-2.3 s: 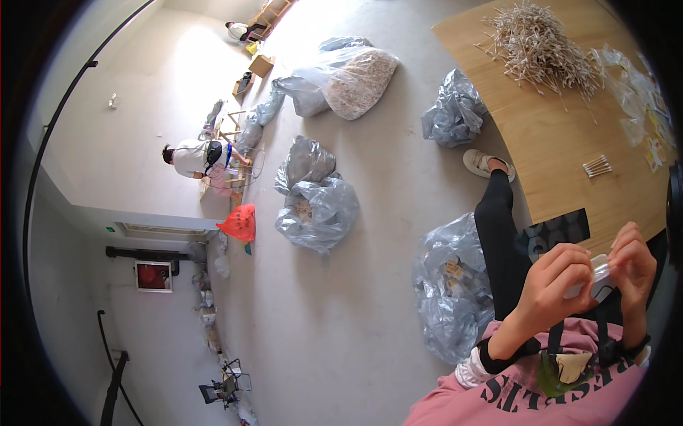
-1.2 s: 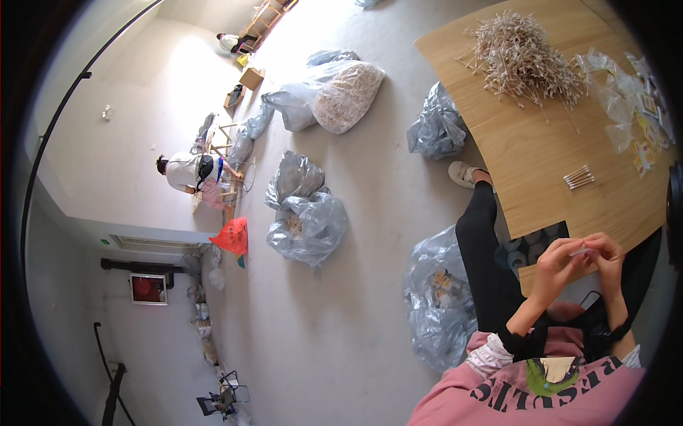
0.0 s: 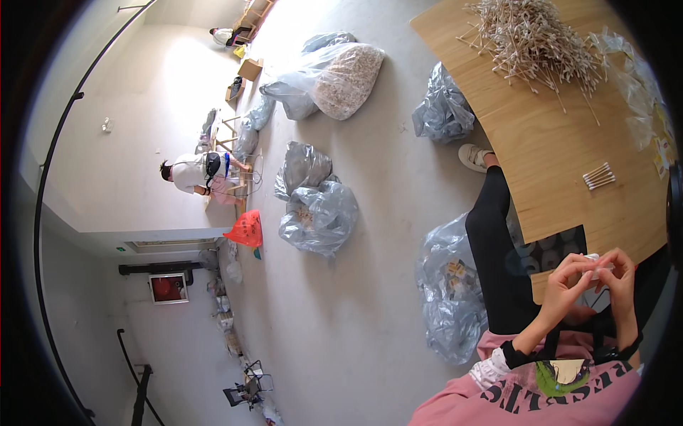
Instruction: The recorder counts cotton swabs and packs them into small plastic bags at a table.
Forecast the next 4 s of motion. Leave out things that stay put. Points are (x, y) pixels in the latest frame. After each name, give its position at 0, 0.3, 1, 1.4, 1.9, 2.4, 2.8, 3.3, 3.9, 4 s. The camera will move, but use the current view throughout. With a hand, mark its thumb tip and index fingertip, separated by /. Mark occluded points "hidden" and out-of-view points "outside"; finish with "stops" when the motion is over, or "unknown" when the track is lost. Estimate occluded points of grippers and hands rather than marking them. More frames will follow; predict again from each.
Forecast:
filled packet of cotton swabs: (592, 266) (592, 273) (599, 271) (587, 289) (649, 250) hidden hidden hidden hidden hidden
left hand: (588, 275)/(593, 265) (583, 272)/(588, 262) (592, 269)/(596, 258) (578, 280)/(576, 274) (556, 323)/(553, 322) unknown
right hand: (601, 270)/(603, 265) (600, 263)/(600, 260) (604, 261)/(603, 260) (588, 282)/(582, 276) (657, 247)/(653, 249) unknown

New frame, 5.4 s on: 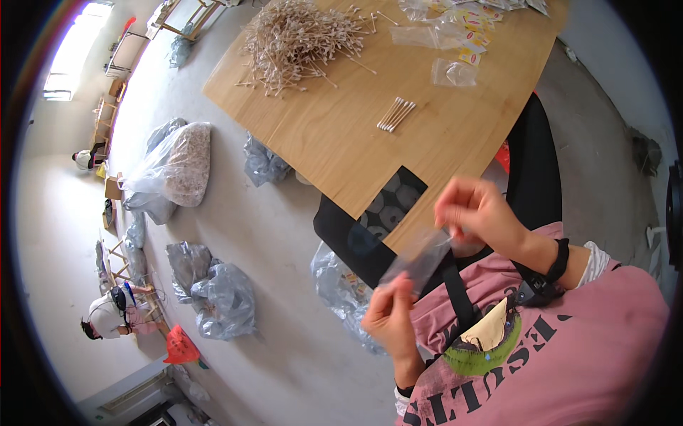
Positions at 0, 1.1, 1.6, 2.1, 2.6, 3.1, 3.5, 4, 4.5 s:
small clear zip bag: (418, 261) (372, 300) (384, 291) (361, 244) (365, 240) (369, 234) (376, 225) hidden hidden
small bunch of cotton swabs: (396, 114) (396, 114) (396, 114) (396, 114) (396, 114) (396, 114) (396, 114) (396, 116) (403, 134)
left hand: (398, 281)/(397, 276) (382, 296)/(384, 298) (411, 296)/(363, 268) (380, 257)/(344, 239) (384, 253)/(346, 217) (386, 250)/(356, 218) (392, 240)/(367, 208) (425, 228)/(372, 195) (363, 77)/(345, 84)
right hand: (437, 210)/(434, 205) (379, 291)/(375, 288) (394, 293)/(390, 289) (431, 226)/(423, 217) (442, 215)/(433, 206) (451, 211)/(442, 200) (451, 202)/(442, 191) (420, 124)/(398, 115) (417, 144)/(413, 140)

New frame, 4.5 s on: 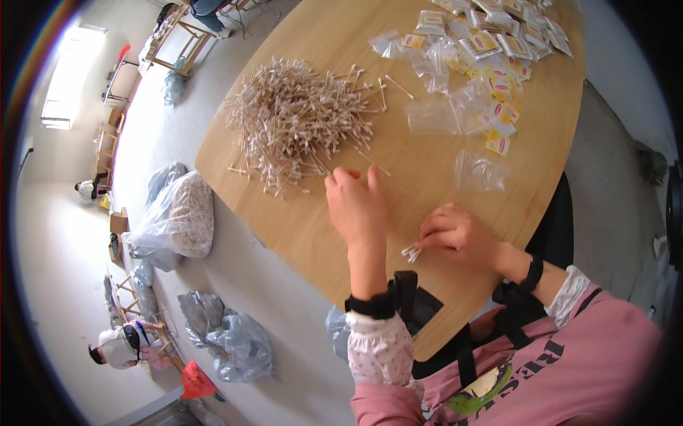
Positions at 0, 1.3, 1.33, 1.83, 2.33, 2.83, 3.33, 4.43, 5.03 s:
small bunch of cotton swabs: (419, 247) (427, 238) (427, 239) (426, 244) (425, 257) (423, 256) (422, 255) (442, 265) (431, 247)
left hand: (375, 169)/(355, 176) (395, 279)/(389, 269) (393, 277)/(388, 268) (425, 266)/(419, 245) (419, 274)/(417, 262) (418, 274)/(416, 262) (427, 272)/(411, 251) (493, 274)/(434, 253) (472, 270)/(409, 243)
right hand: (432, 249)/(428, 245) (439, 231)/(426, 228) (441, 231)/(430, 228) (469, 204)/(454, 202) (429, 200)/(422, 196) (449, 226)/(447, 226) (433, 225)/(429, 221) (476, 221)/(470, 221) (475, 220)/(471, 222)

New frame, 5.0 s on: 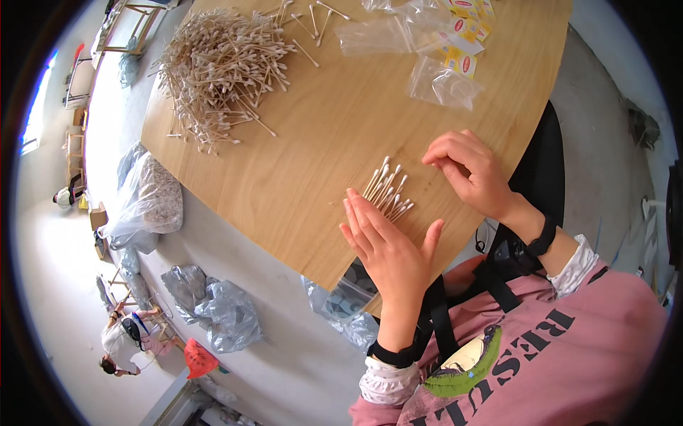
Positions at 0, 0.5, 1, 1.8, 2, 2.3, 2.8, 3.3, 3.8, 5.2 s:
left hand: (441, 220)/(356, 192) (464, 221)/(383, 198) unknown
right hand: (440, 160)/(434, 162) (436, 166)/(425, 163) (441, 165)/(430, 163) (440, 166)/(431, 164) (440, 165)/(430, 163) (439, 165)/(430, 163) (437, 163)/(428, 162) (439, 161)/(427, 160) (385, 153)/(366, 128) (369, 174)/(369, 169)

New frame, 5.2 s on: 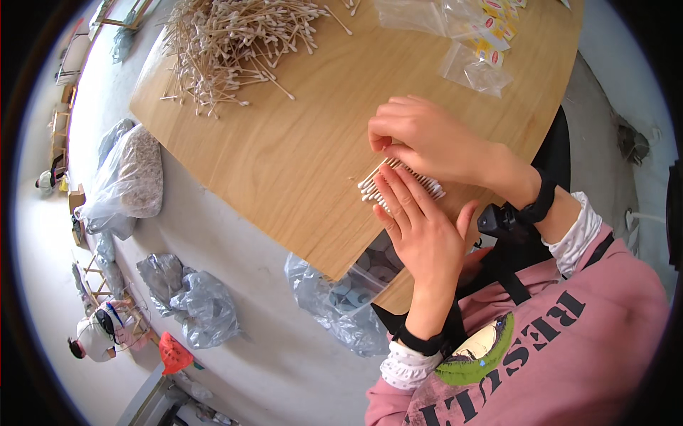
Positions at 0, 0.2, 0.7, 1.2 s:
single cotton swab: (375, 171) (370, 171) (518, 98) hidden
right hand: (388, 152)/(390, 146) (387, 155)/(384, 151) (531, 111)/(526, 103) (574, 125)/(574, 113)

